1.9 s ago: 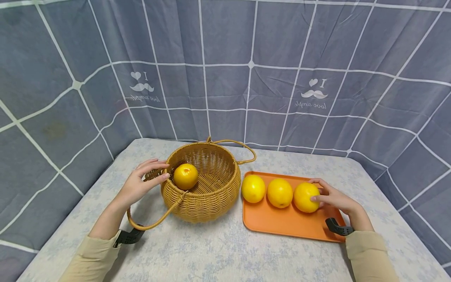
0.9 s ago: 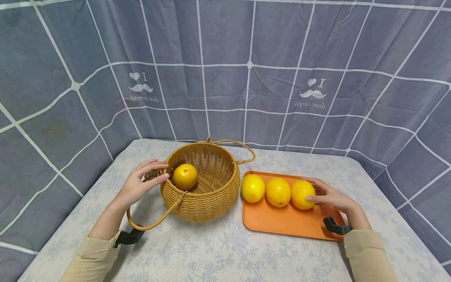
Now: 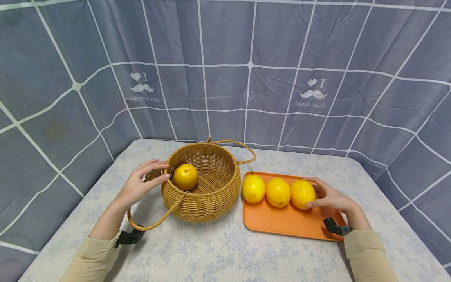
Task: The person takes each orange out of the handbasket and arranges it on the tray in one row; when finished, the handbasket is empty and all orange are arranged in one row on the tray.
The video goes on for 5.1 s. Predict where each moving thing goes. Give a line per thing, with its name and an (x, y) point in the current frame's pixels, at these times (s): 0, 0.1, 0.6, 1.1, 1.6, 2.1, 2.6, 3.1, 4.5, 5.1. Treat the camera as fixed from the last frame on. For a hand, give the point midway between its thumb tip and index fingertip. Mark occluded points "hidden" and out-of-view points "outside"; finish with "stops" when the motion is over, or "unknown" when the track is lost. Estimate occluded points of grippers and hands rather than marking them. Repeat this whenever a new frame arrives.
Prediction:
right hand: (303, 192) (303, 192) (301, 190) (303, 194) (302, 192) (302, 190) (302, 189) (303, 190) (301, 188) (301, 183)

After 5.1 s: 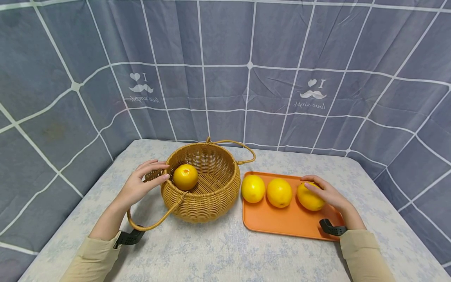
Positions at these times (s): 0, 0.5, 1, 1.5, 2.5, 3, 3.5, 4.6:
orange: (311, 197) (314, 196) (317, 198) (318, 200) (327, 200) (329, 200) stops
right hand: (301, 183) (304, 181) (304, 184) (305, 185) (315, 187) (320, 188) (323, 190) (302, 156)

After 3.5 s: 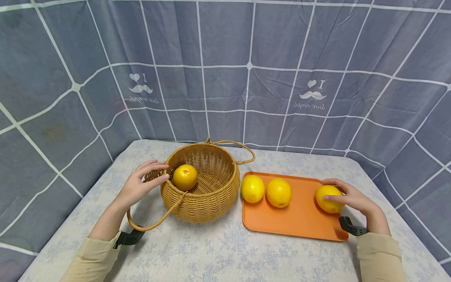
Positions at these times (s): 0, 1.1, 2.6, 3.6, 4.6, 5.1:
right hand: (322, 190) (302, 156) (176, 164) (182, 176) stops

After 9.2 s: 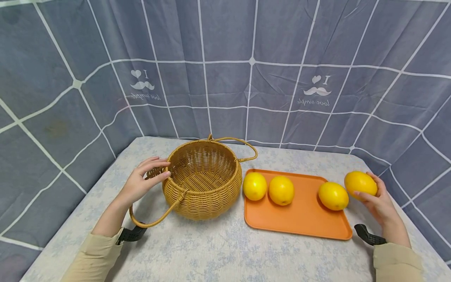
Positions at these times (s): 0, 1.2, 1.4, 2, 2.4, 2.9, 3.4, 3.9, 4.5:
orange: (333, 196) (320, 194) (318, 194) (311, 193) stops
orange: (361, 186) (346, 192) (344, 192) (338, 193) (334, 194) stops
right hand: (361, 183) (343, 187) (340, 188) (333, 189) (329, 190) (327, 191) (327, 193) (330, 191) (331, 190)

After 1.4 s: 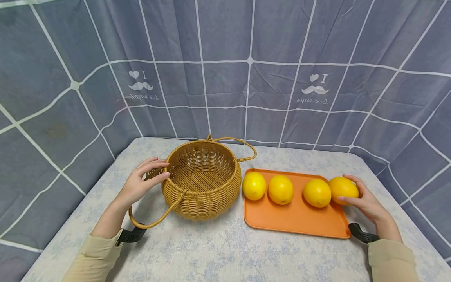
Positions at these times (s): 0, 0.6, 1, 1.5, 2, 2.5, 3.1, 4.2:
orange: (317, 193) (310, 192) stops
orange: (343, 190) (337, 192) (333, 193) (330, 193) (331, 195) (331, 194) stops
right hand: (339, 186) (332, 188) (329, 189) (326, 190) (327, 191) (329, 190) (331, 189) (333, 188)

